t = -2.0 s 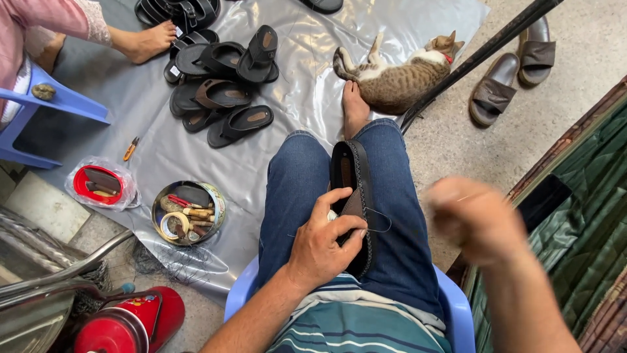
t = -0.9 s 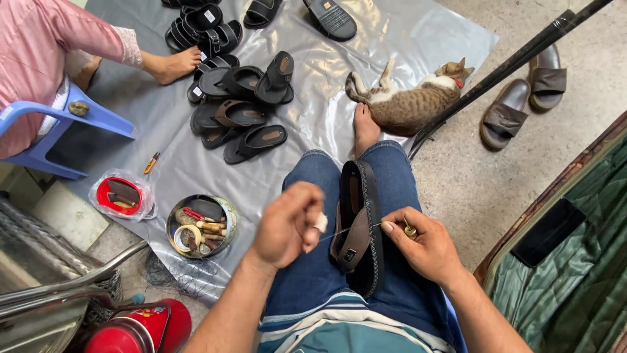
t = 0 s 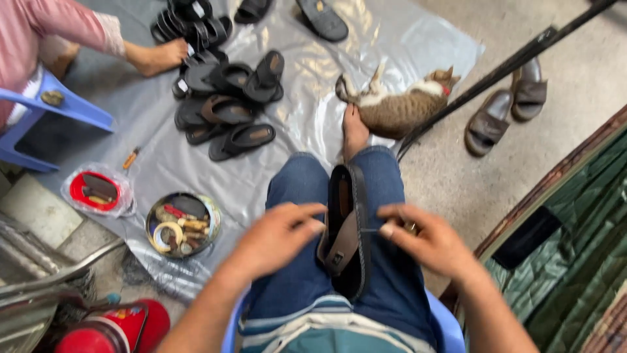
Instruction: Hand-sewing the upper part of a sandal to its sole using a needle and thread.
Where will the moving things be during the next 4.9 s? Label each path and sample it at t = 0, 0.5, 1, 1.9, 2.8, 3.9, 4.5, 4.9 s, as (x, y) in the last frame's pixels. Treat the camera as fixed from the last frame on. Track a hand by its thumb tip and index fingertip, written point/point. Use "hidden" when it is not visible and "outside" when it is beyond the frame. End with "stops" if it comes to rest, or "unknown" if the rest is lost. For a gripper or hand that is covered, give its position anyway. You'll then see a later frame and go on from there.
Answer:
wooden-handled stitching awl: (409, 227) (376, 231) (374, 227) (369, 228) (366, 228) (376, 231) (432, 217) (394, 223)
thin sewing thread: (368, 230) hidden hidden (326, 234) hidden (361, 230) (379, 227) (364, 223)
left hand: (318, 221)/(326, 207) (345, 246)/(342, 198) (349, 235)/(345, 232) (305, 241)/(312, 239) (327, 232)/(348, 202) (355, 243)/(356, 236) (332, 227)/(343, 213) (302, 204)/(312, 219)
right hand: (384, 231)/(378, 213) (379, 233)/(365, 227) (383, 230)/(363, 225) (371, 234)/(368, 230) (379, 240)/(364, 226) (369, 237)/(376, 233) (423, 217)/(415, 190) (370, 216)/(366, 213)

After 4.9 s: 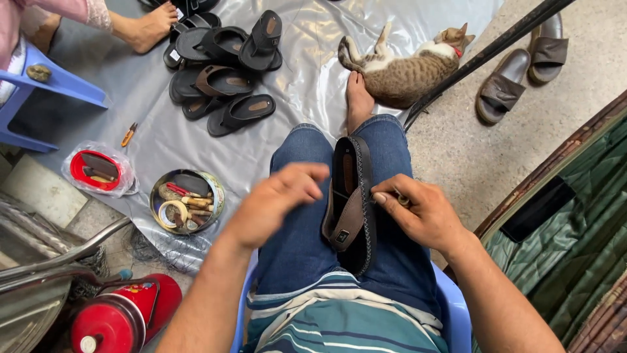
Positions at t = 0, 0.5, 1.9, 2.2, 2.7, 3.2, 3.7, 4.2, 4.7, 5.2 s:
black sandal with brown strap: (352, 206) (353, 205) (353, 200) (351, 201) (350, 199) (342, 188) (344, 187) (391, 196) (371, 200) (369, 197)
wooden-handled stitching awl: (402, 200) (406, 209) (376, 203) (374, 203) (377, 204) (373, 201) (372, 201) (425, 217) (399, 206) (394, 206)
thin sewing thread: (370, 201) (370, 203) hidden hidden hidden (281, 231) (281, 231) (319, 239) (365, 210) (375, 210)
left hand: (304, 182)/(315, 198) (340, 209)/(349, 187) (349, 215)/(349, 201) (349, 213)/(345, 209) (353, 216)/(354, 212) (367, 216)/(361, 215) (371, 218)/(365, 210) (419, 230)/(412, 218) (349, 213)/(355, 208) (363, 201)/(371, 199)
right hand: (376, 193)/(372, 190) (381, 201)/(375, 196) (394, 209)/(368, 199) (394, 208)/(367, 199) (394, 214)/(368, 199) (386, 206)/(367, 197) (377, 202)/(371, 197) (426, 218)/(421, 210) (406, 215)/(394, 203) (400, 216)/(388, 201)

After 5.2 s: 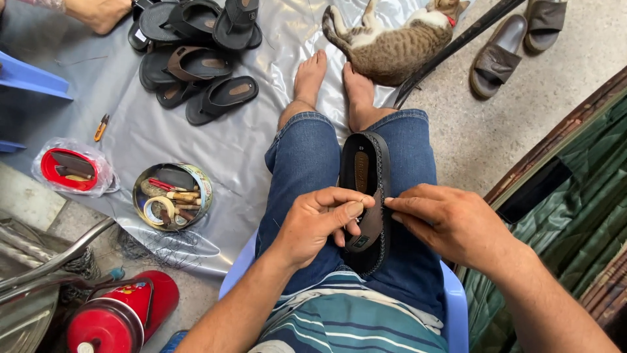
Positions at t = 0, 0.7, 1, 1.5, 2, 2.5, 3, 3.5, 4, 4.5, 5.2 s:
black sandal with brown strap: (365, 202) (364, 210) (365, 210) (367, 210) (366, 210) (365, 212) (363, 214) (362, 214) (365, 219) (360, 212) (361, 219)
wooden-handled stitching awl: (392, 209) (401, 208) (431, 203) (423, 223) (404, 225) (388, 219) (603, 189) (425, 224) (422, 218) (419, 216) (389, 216)
thin sewing thread: (372, 214) (388, 214) (399, 211) (393, 214) (386, 214) (382, 214) (386, 219) (382, 221) (348, 218) (377, 210) (346, 215)
left hand: (359, 207)/(367, 203) (352, 211)/(385, 191) (361, 212)/(380, 196) (383, 216)/(388, 210) (379, 237)/(384, 231) (378, 236)/(384, 232) (354, 241)/(368, 214) (337, 229)/(339, 229) (323, 200)/(340, 212) (348, 204)/(360, 187) (353, 232)/(358, 180)
right hand: (398, 220)/(386, 204) (428, 228)/(393, 202) (447, 222)/(414, 194) (400, 228)/(392, 190) (392, 224)/(391, 215) (388, 225)/(398, 220) outside (394, 214)/(391, 214) (393, 208)/(389, 207) (388, 209)/(385, 207) (408, 230)/(378, 212)

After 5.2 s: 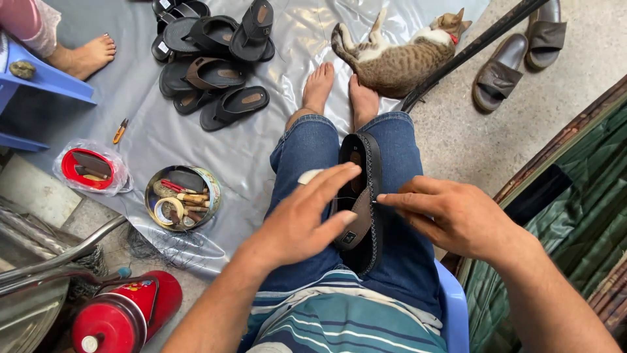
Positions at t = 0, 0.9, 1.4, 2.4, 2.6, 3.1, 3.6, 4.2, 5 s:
wooden-handled stitching awl: (386, 204) (379, 204) (382, 203) (419, 194) (419, 193) (401, 197) (526, 193) (407, 195) (420, 209)
thin sewing thread: (345, 199) (285, 215) (349, 204) (393, 197) (400, 196) (384, 206) (393, 206) (353, 195) (380, 203)
left hand: (351, 215)/(357, 167) (371, 215)/(371, 205) (337, 213)/(342, 211) (384, 218)/(383, 179) (386, 206)/(389, 199) (375, 219)/(372, 211) (368, 217)/(371, 204) (302, 189)/(316, 209) (340, 207)/(354, 191)
right hand: (405, 217)/(376, 200) (387, 208)/(383, 205) (387, 209)/(379, 202) (436, 215)/(404, 183) (436, 210)/(405, 182) (396, 204)/(392, 199) (565, 129)/(558, 127) (384, 187)/(381, 184) (389, 202)/(388, 200)

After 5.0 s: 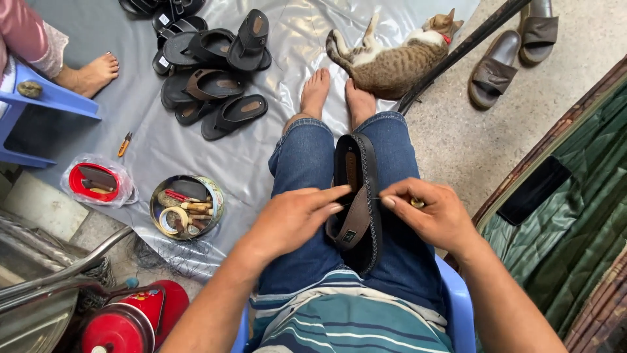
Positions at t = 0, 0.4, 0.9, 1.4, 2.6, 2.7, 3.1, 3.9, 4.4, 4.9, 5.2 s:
black sandal with brown strap: (356, 203) (352, 202) (356, 196) (353, 195) (350, 197) (352, 196) (374, 190) (371, 196) stops
wooden-handled stitching awl: (415, 202) (462, 199) (381, 195) (379, 192) (376, 195) (377, 194) (396, 192) (413, 197) (427, 196) (422, 214) (394, 199)
thin sewing thread: (375, 198) (390, 203) (277, 209) (282, 215) (342, 202) (335, 205) (367, 194) (395, 197) (408, 199) (394, 198) (385, 203)
left hand: (336, 203)/(349, 187) (272, 189)/(269, 172) (355, 208)/(355, 200) (366, 207)/(364, 198) (323, 210)/(330, 204) (308, 214)/(314, 211) (356, 192)/(361, 194) (355, 196)/(390, 182) (398, 222)/(400, 184) (379, 203)/(383, 196) (380, 213)/(384, 207)
right hand: (385, 197)/(383, 195) (455, 192)/(439, 166) (402, 198)/(373, 188) (396, 199)/(372, 187) (383, 204)/(371, 191) (384, 204)/(375, 191) (401, 202)/(388, 189) (434, 214)/(403, 190) (444, 209)/(412, 186) (395, 214)/(393, 215) (395, 208)/(399, 203)

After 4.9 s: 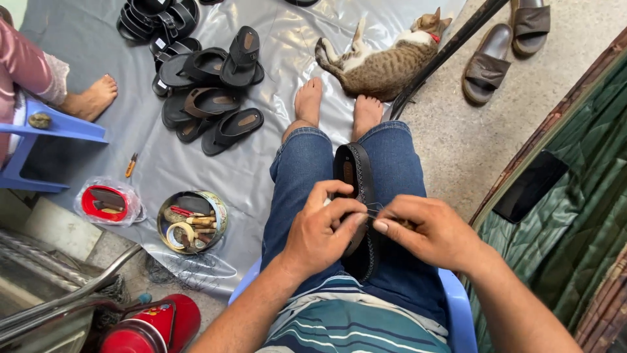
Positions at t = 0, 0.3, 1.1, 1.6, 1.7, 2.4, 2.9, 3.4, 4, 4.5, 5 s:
black sandal with brown strap: (356, 210) (352, 210) (346, 217) (338, 219) (341, 219) (346, 216) (349, 219) (348, 215) (342, 214) stops
wooden-handled stitching awl: (402, 225) (377, 210) (394, 220) (396, 209) (399, 209) (407, 210) (375, 213) (371, 208) (364, 206) (362, 207) (359, 207)
thin sewing thread: (373, 210) (367, 215) (365, 214) (357, 210) (322, 219) (365, 207) hidden hidden (335, 212) (335, 212) hidden
left hand: (360, 216)/(363, 208) (361, 226)/(365, 219) (322, 224)/(330, 220) (251, 189)/(265, 212) (284, 180)/(310, 195) (323, 207)/(335, 194) (349, 232)/(345, 187) (350, 222)/(348, 214) (318, 219)/(327, 212) (340, 215)/(347, 207) (332, 220)/(345, 194)
right hand: (375, 226)/(374, 227) (378, 219)/(383, 213) (376, 216)/(373, 208) (370, 207)/(370, 205) (373, 205)/(371, 204) (378, 209)/(372, 197) (384, 218)/(365, 210) (387, 214)/(363, 205) (371, 216)/(366, 208) (370, 216)/(362, 207) (366, 215)/(356, 204)

